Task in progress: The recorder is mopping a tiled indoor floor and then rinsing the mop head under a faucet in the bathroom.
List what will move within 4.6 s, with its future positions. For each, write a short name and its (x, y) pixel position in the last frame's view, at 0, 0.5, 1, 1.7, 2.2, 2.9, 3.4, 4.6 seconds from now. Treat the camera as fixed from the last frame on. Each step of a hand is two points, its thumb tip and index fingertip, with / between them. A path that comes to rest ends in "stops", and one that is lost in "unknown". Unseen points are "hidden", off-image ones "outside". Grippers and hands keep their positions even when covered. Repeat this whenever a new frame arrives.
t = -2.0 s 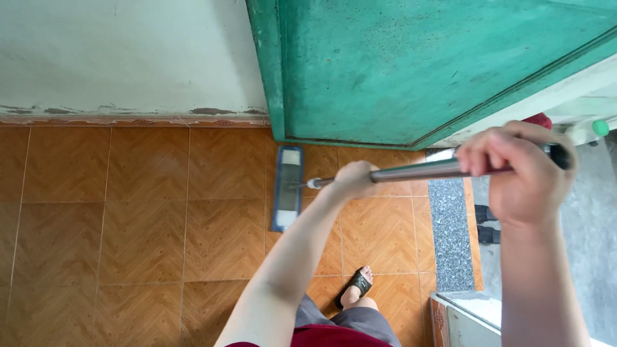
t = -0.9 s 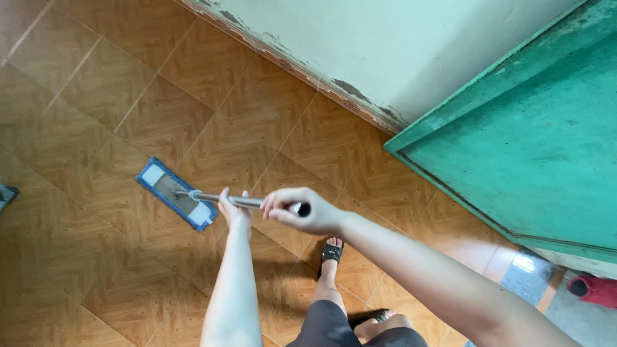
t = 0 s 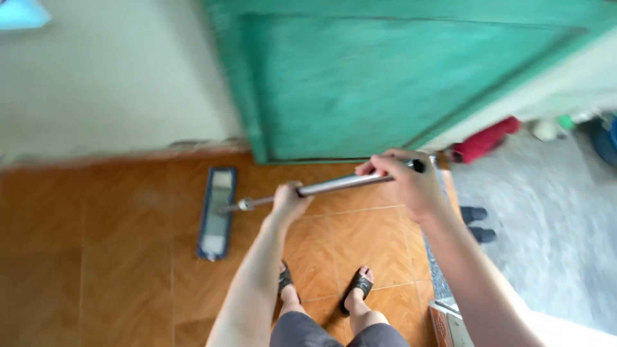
flat mop with metal pole and blue-edged pad: (272, 199) (509, 211) (515, 210) (340, 212) (500, 214) (510, 221) (303, 258) (412, 198)
left hand: (313, 193)/(304, 196) (515, 229)/(515, 226) (527, 230)/(518, 228) (342, 217)/(336, 200) (495, 223)/(503, 215) (502, 228)/(496, 230) (322, 229)/(320, 229) (422, 177)/(421, 185)
right hand: (380, 159)/(384, 175) outside outside (459, 208)/(462, 224) outside outside (406, 205)/(414, 211) outside/(597, 161)

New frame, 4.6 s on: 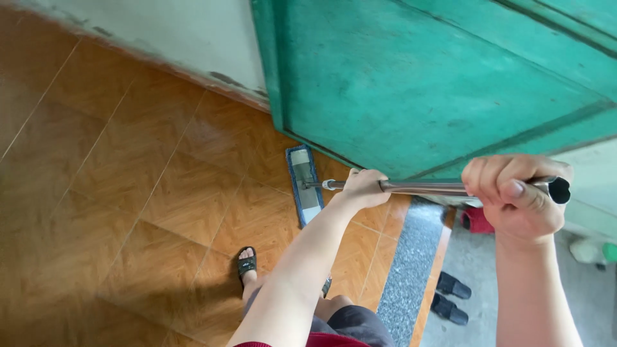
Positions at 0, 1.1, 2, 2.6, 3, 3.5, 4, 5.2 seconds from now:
flat mop with metal pole and blue-edged pad: (347, 185) (72, 156) outside outside (423, 342) (474, 305) outside outside
left hand: (384, 188)/(380, 195) (144, 143)/(136, 142) outside outside (377, 275)/(370, 278) (422, 246)/(414, 250) (474, 283)/(468, 287) (605, 337)/(598, 339)
right hand: (517, 189)/(507, 205) (71, 83)/(53, 76) outside outside outside outside/(616, 262) outside outside

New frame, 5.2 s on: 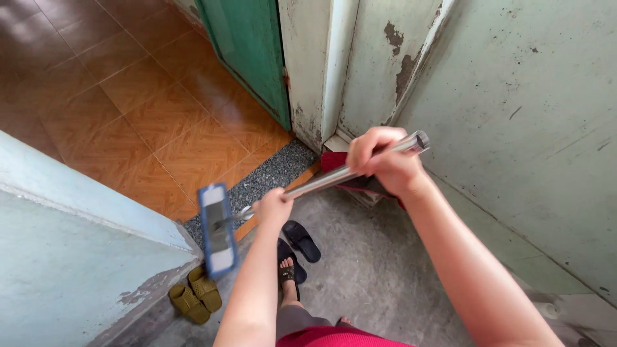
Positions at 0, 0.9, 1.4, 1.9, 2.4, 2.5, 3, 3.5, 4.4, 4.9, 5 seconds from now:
flat mop with metal pole and blue-edged pad: (262, 205) (292, 167) (231, 183) (280, 146) (322, 187) (323, 189) (332, 257) outside hidden hidden hidden
left hand: (288, 195)/(285, 200) (324, 173)/(325, 168) (267, 185)/(269, 181) (316, 163)/(313, 161) (351, 198)/(355, 198) (350, 204)/(354, 205) (352, 285)/(351, 289) outside unknown
right hand: (373, 162)/(372, 164) (425, 142)/(431, 153) (344, 128)/(352, 140) (371, 128)/(373, 140) (467, 200)/(465, 219) (473, 221)/(470, 238) outside unknown

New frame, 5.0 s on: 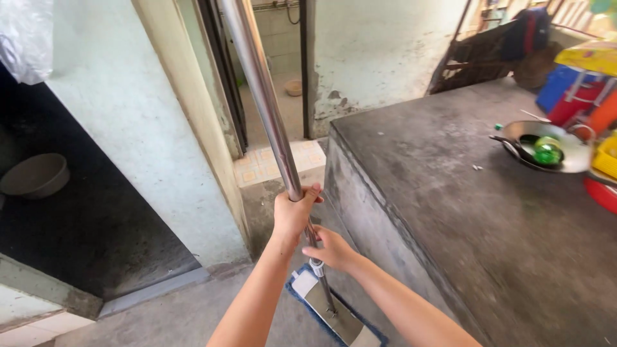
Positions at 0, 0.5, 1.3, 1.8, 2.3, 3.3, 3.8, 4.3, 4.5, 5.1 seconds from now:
flat mop with metal pole and blue-edged pad: (301, 214) (304, 127) (277, 48) (281, 29) (283, 20) (315, 7) (304, 20) (294, 33) (291, 38) (286, 40)
left hand: (317, 185)/(318, 192) (289, 116)/(286, 112) (262, 53)/(261, 56) (269, 36)/(271, 39) (270, 28)/(271, 30) (316, 13)/(316, 9) (308, 21)/(307, 21) (298, 33)/(296, 33) (295, 38)/(293, 39) (289, 37)/(285, 42)
right hand: (304, 251)/(307, 230) (296, 138)/(299, 136) (272, 51)/(274, 50) (275, 32)/(276, 31) (279, 23)/(280, 22) (313, 7)/(313, 3) (318, 9)/(318, 10) (308, 11)/(307, 12) (300, 5)/(299, 5) (294, 1)/outside

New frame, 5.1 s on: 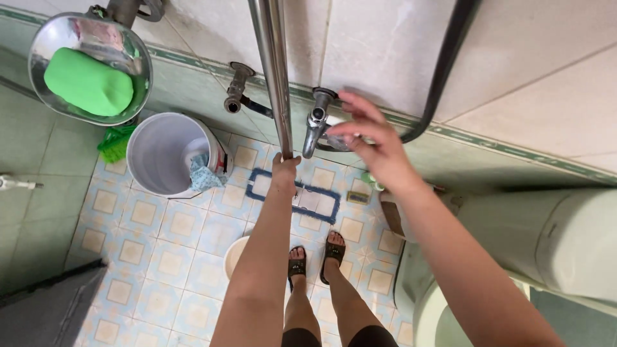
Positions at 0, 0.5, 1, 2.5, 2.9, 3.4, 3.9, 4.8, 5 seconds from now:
flat mop with metal pole and blue-edged pad: (286, 154) (293, 170) (292, 169) (280, 170) (269, 179) (228, 210) (209, 246) (191, 231) (201, 232)
white faucet lever: (337, 121) (351, 118) stops
left hand: (298, 157)/(282, 154) (300, 169)/(303, 169) (302, 162)/(309, 161) (291, 163)/(286, 163) (288, 195)/(283, 182) (258, 181)/(267, 190) (231, 208)/(244, 214) (207, 208)/(212, 211) (217, 213)/(216, 216)
right hand: (340, 142)/(328, 134) (327, 165)/(323, 165) (313, 168)/(314, 168) (284, 192)/(289, 168) (273, 190)/(274, 180) (315, 200)/(314, 183) (310, 226)/(305, 180) (309, 212)/(305, 180) (309, 208)/(311, 182)

